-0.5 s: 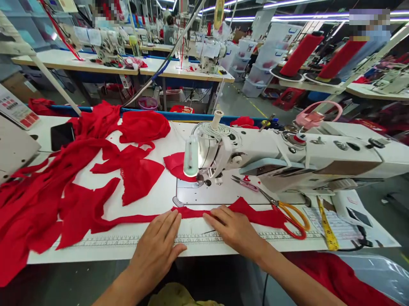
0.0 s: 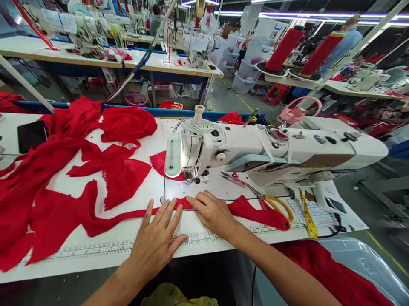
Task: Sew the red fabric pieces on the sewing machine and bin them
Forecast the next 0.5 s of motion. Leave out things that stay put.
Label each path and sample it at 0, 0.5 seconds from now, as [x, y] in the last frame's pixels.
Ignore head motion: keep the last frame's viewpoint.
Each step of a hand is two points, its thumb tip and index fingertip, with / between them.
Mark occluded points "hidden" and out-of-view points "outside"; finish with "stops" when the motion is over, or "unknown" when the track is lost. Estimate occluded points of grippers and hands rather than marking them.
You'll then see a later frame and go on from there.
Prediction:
left hand: [187, 231]/[184, 206] [167, 202]/[179, 201]

